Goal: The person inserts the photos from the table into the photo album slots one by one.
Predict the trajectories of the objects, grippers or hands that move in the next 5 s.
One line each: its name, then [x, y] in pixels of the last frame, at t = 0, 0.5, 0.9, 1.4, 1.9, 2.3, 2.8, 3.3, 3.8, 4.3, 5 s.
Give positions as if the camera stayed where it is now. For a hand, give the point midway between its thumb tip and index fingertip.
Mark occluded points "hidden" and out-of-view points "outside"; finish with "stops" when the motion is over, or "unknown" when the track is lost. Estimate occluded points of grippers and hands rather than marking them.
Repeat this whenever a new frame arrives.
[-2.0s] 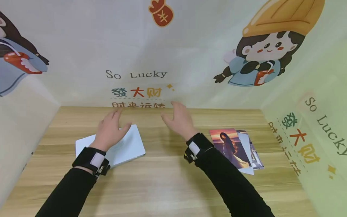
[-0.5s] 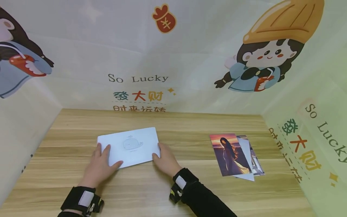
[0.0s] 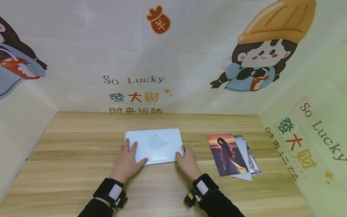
light blue photo album: [155, 146] [170, 148] [169, 144] [173, 148] [154, 144] [138, 146] [135, 150] [140, 150] stops
photo of woman at sunset: [228, 154] [228, 154] [228, 154] [228, 154] [228, 154] [228, 154] [228, 154] [227, 154] [226, 156] [227, 147] [159, 133]
left hand: [140, 148] [156, 149] [165, 147] [153, 128] [115, 124] [99, 137] [127, 151] [127, 152] [131, 153] [132, 151] [126, 132]
right hand: [176, 146] [190, 146] [186, 131] [156, 127] [154, 148] [164, 149] [184, 143] [226, 148] [227, 150] [230, 139] [165, 118]

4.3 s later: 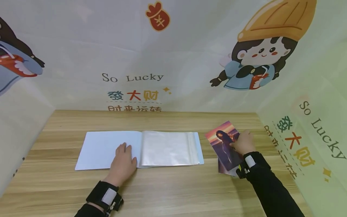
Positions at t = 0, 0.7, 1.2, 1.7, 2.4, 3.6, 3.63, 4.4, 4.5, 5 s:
photo of woman at sunset: [226, 145] [159, 131] [132, 137] [114, 142] [125, 143] [149, 147] [150, 147] [162, 148] [163, 148] [167, 148]
left hand: [131, 149] [125, 131] [113, 134] [97, 138] [107, 140] [128, 142] [129, 142] [138, 146] [139, 146] [144, 149]
right hand: [229, 137] [164, 117] [153, 127] [173, 145] stops

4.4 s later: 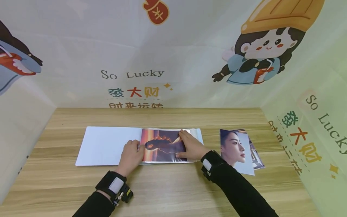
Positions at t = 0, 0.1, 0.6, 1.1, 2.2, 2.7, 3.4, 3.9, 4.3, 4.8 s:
photo of woman at sunset: [164, 145] [165, 145] [169, 145] [170, 146] [168, 144] [151, 141] [119, 136] [115, 141] [115, 144] [115, 148]
left hand: [140, 143] [141, 143] [145, 146] [145, 146] [151, 154] [141, 149] [128, 145] [104, 142] unknown
right hand: [174, 141] [174, 141] [174, 141] [168, 147] [166, 150] [138, 134] [142, 130] [151, 151] unknown

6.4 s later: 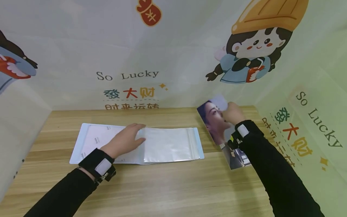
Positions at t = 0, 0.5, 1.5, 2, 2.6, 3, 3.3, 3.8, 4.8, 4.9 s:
photo of woman's face in profile: [216, 120] [168, 112] [172, 136] [160, 139] [154, 141] [152, 142] [146, 144] [142, 145] [113, 149] [113, 149]
left hand: [143, 130] [157, 116] [123, 142] unknown
right hand: [214, 109] [177, 105] [178, 129] [169, 133] [165, 134] [163, 136] [161, 137] [162, 136] [137, 141] [136, 142]

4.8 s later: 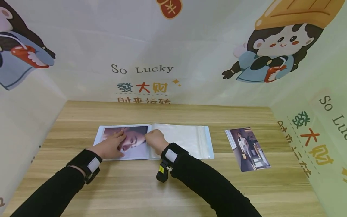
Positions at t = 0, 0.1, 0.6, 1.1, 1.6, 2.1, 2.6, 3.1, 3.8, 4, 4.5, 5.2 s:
photo of woman's face in profile: [124, 142] [124, 143] [131, 148] stops
photo of person in white shirt indoors: [248, 149] [248, 149] [248, 149] [245, 148] [245, 150] [242, 151] [234, 135] [192, 119] [151, 119] [131, 120] [124, 132] [130, 136]
left hand: [124, 143] [124, 143] [126, 143] [125, 143] [125, 143] [125, 143] [129, 134] [153, 120] [137, 119] [120, 117] [111, 127] [115, 131]
right hand: [148, 136] [147, 137] [168, 121] [228, 131] [240, 140] [237, 139] [233, 121] [188, 105] [169, 110] [176, 124] [184, 139] unknown

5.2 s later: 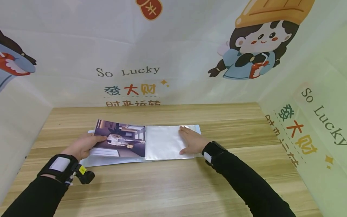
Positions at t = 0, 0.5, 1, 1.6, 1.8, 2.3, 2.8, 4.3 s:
light blue photo album: [142, 144] [142, 144] [142, 144] [142, 144] [142, 144] [142, 144] [142, 144] [148, 134]
photo of woman's face in profile: [114, 159] [114, 159] [114, 159] [114, 159] [114, 159] [114, 159] [114, 159] [129, 127]
photo of person in white shirt indoors: [119, 139] [126, 140] [142, 141] [153, 141] [158, 142] [166, 142] [169, 143] [171, 141]
left hand: [104, 135] [113, 135] [130, 136] [138, 137] [138, 136] [143, 138] [144, 140] [124, 126]

